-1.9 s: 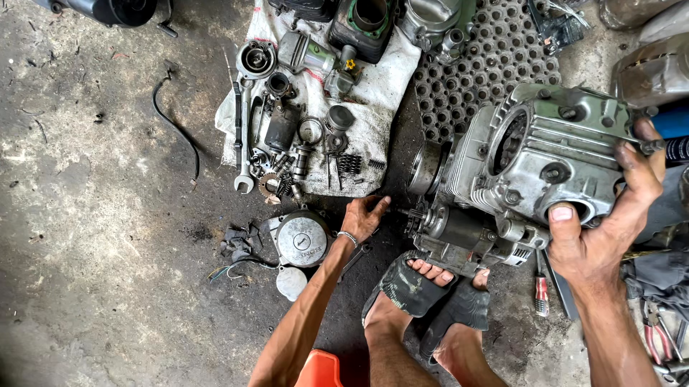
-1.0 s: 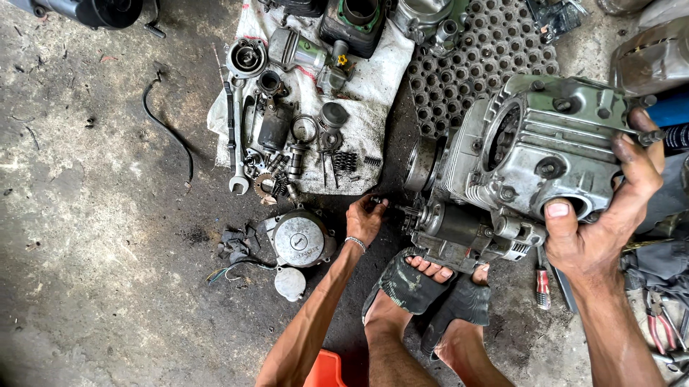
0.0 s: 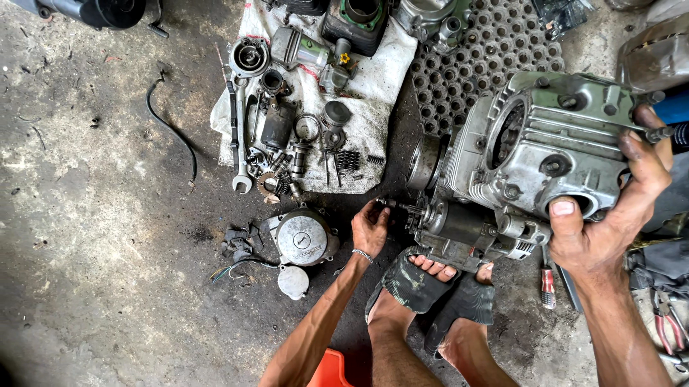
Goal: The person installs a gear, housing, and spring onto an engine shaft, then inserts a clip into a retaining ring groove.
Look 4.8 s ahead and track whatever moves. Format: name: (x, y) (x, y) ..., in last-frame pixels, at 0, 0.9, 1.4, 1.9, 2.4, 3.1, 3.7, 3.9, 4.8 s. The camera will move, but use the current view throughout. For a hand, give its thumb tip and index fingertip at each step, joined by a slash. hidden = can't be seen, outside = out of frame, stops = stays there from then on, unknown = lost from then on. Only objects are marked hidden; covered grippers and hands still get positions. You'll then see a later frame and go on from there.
left hand: (388, 209)/(385, 200) (395, 202)/(391, 208) (399, 199)/(391, 202) (397, 194)/(388, 192) (396, 208)/(387, 196) (399, 202)/(393, 199) (394, 200)/(389, 198) (393, 202)/(387, 200) (397, 209)/(393, 202)
right hand: (565, 203)/(624, 137) (550, 242)/(520, 226) (541, 204)/(514, 207) (566, 200)/(531, 201) (535, 203)/(514, 207) (547, 201)/(518, 208) (549, 200)/(517, 211) (551, 206)/(542, 210) (488, 264)/(502, 245)

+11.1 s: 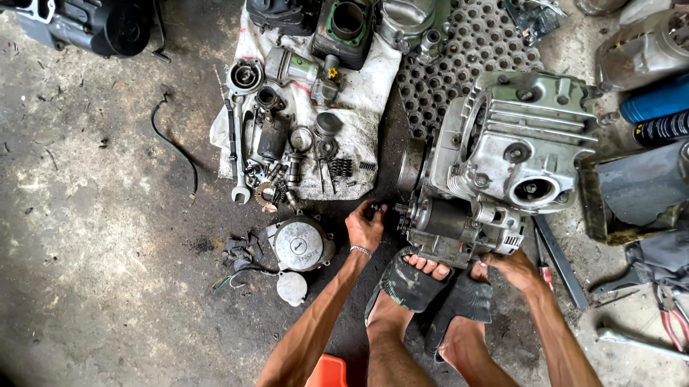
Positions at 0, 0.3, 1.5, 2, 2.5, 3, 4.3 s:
right hand: (489, 270)/(495, 249) (494, 266)/(497, 245) (497, 268)/(497, 246) (493, 268)/(493, 248) (490, 267)/(492, 246) (492, 266)/(498, 243) (483, 263)/(483, 264)

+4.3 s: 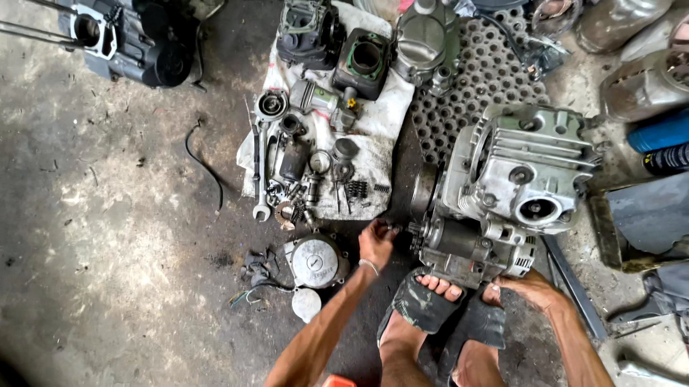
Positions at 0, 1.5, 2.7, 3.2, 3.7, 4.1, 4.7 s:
right hand: (496, 282)/(496, 284) (494, 272)/(500, 275) (501, 280)/(496, 278) (496, 280)/(500, 271) (496, 280)/(513, 266) (497, 280)/(508, 270) (499, 279)/(528, 287)

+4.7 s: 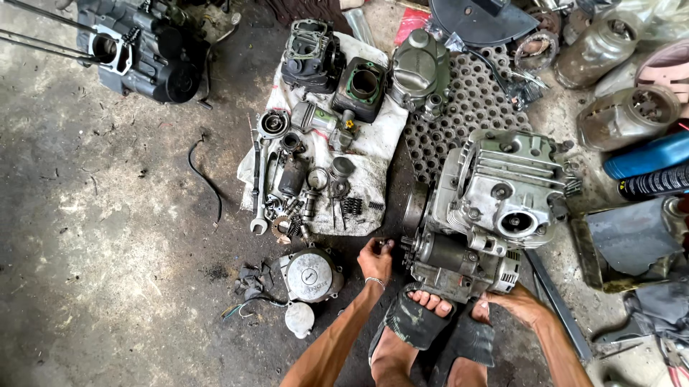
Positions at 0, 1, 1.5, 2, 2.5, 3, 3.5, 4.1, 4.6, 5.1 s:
left hand: (389, 243)/(390, 243) (391, 244)/(392, 242) (369, 274)/(369, 267) (372, 235)/(375, 234) (397, 236)/(390, 226) (394, 232)/(392, 225) (397, 236)/(396, 229) (398, 236)/(396, 225) (396, 241)/(393, 229) (398, 235)/(391, 223)
right hand: (485, 300)/(512, 308) (483, 299)/(503, 306) (481, 297)/(483, 297) (476, 296)/(476, 287) (491, 292)/(508, 280) (405, 249)/(406, 234) stops

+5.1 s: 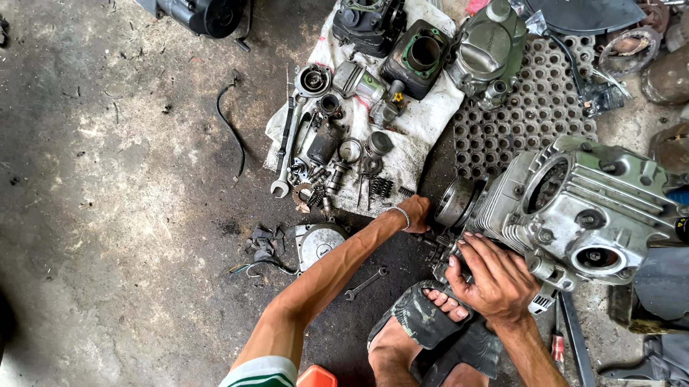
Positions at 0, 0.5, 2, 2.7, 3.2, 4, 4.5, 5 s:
thin metal engine shaft: hidden hidden hidden hidden (431, 239) (412, 234) (385, 223) (379, 220)
left hand: (428, 228)/(422, 214) (434, 230)/(425, 218) (420, 222)/(410, 233) (429, 235)/(410, 247) (430, 229)/(419, 241) (428, 234)/(417, 231) (381, 222)/(374, 231) (376, 240)/(376, 241)
right hand: (455, 255)/(459, 242) (455, 254)/(460, 242) (458, 253)/(462, 243) (475, 272)/(478, 259) (519, 305)/(528, 299) (494, 274)/(499, 272) (511, 263)/(500, 254) (512, 264)/(500, 252)

